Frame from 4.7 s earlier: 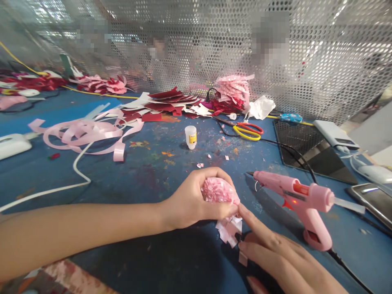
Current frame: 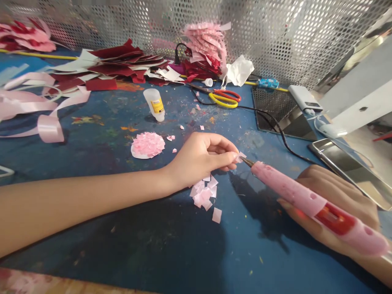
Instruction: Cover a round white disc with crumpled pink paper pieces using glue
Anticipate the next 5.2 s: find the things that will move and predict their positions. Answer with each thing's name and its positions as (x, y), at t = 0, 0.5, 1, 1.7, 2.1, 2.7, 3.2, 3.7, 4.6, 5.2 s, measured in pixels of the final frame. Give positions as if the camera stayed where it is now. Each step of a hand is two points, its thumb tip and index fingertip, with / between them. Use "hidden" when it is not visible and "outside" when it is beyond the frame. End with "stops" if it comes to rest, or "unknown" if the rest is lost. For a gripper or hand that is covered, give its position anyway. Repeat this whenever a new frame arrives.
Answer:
small pink paper square: (241, 157) (240, 156) (239, 149) (233, 145) (227, 149) (226, 154) (227, 153) (225, 155) (230, 154) (229, 159)
left hand: (237, 157)/(240, 159) (239, 155)/(240, 158) (239, 151)/(234, 148) (232, 147)/(231, 142) (228, 148)/(225, 145) (228, 157)/(225, 153) (228, 157)/(224, 153) (226, 159)/(224, 156) (227, 161)/(223, 138) (225, 165)/(228, 141)

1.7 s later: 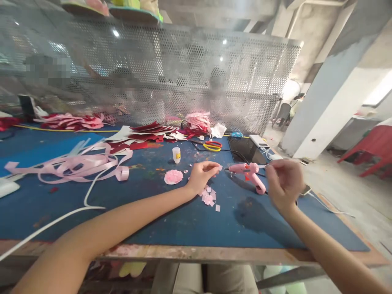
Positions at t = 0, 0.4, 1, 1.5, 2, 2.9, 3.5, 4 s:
left hand: (220, 168)/(219, 167) (218, 168)/(217, 168) (219, 173)/(218, 172) stops
right hand: (267, 166)/(271, 167) (224, 170)/(222, 168) (220, 177)/(217, 175) (222, 177)/(217, 176) stops

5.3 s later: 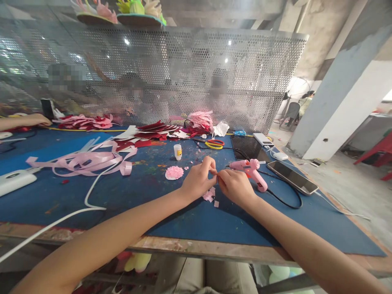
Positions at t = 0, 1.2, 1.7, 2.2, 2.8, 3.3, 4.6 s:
left hand: (214, 176)/(213, 170) (205, 153)/(206, 153) (195, 153)/(186, 159) (193, 153)/(192, 155) (191, 150)/(198, 148) (193, 148)/(195, 147) (200, 145)/(207, 148)
right hand: (221, 175)/(222, 182) (223, 164)/(229, 175) (221, 169)/(229, 180) (218, 173)/(221, 180) (206, 194)/(201, 186) (209, 185)/(206, 183) (209, 184)/(206, 165)

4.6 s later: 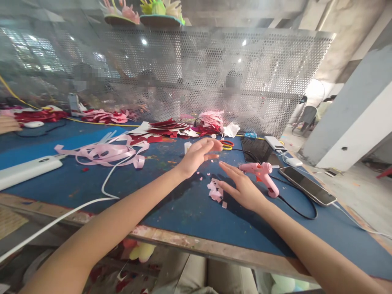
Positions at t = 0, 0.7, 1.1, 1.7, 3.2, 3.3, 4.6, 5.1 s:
small pink paper square: hidden hidden hidden hidden (224, 175) (224, 175) hidden (218, 159)
left hand: (213, 143)/(220, 146) (222, 166)/(222, 161) (224, 175)/(228, 166) (214, 166)/(214, 168) (215, 159)/(216, 158) (210, 155)/(212, 155) (233, 182)/(233, 183) (220, 159)/(218, 157)
right hand: (220, 183)/(216, 163) (251, 156)/(219, 160) (239, 166)/(219, 177) (216, 198)/(215, 200) (226, 175)/(225, 174) (226, 175)/(225, 174) (243, 158)/(226, 160) (281, 145)/(290, 138)

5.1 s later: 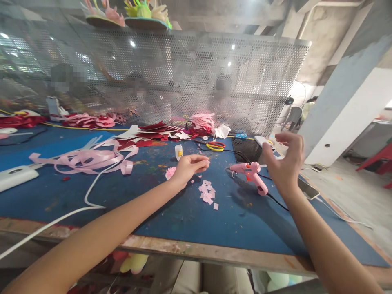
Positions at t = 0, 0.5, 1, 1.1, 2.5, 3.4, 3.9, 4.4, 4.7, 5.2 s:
pink hot glue gun: (249, 171) (244, 168) (239, 164) (237, 165) (230, 174) (231, 166) stops
small pink paper square: (208, 162) (204, 162) (203, 163) (203, 163) (207, 164) (215, 168) (220, 172) stops
left hand: (209, 162)/(208, 160) (204, 159)/(202, 158) (205, 159)/(203, 159) (205, 159)/(203, 160) (208, 164)/(207, 164) (214, 169)/(213, 169) (219, 173)/(218, 174) (220, 173)/(216, 167) (220, 171)/(215, 165) (221, 172)/(213, 166)

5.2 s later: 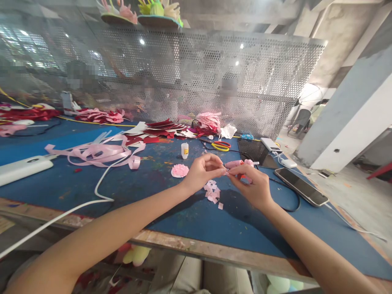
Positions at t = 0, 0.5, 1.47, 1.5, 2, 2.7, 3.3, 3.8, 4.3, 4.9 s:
small pink paper square: (227, 171) (227, 171) (228, 173) (228, 173) (227, 174) (225, 178) (224, 183) (223, 183) (224, 183) (228, 170)
left hand: (228, 171)/(220, 165) (227, 175)/(222, 165) (226, 176)/(223, 164) (226, 176)/(223, 164) (224, 176)/(222, 163) (221, 180)/(223, 171) (222, 183)/(223, 174) (221, 182)/(223, 179) (220, 182)/(222, 180) (225, 178)/(233, 166)
right hand: (232, 175)/(230, 176) (232, 173)/(233, 174) (232, 174)/(235, 177) (233, 174)/(235, 177) (232, 177)/(232, 175) (231, 179)/(230, 180) (230, 181)/(230, 187) (229, 182)/(229, 188) (230, 182)/(230, 190) (230, 175)/(238, 171)

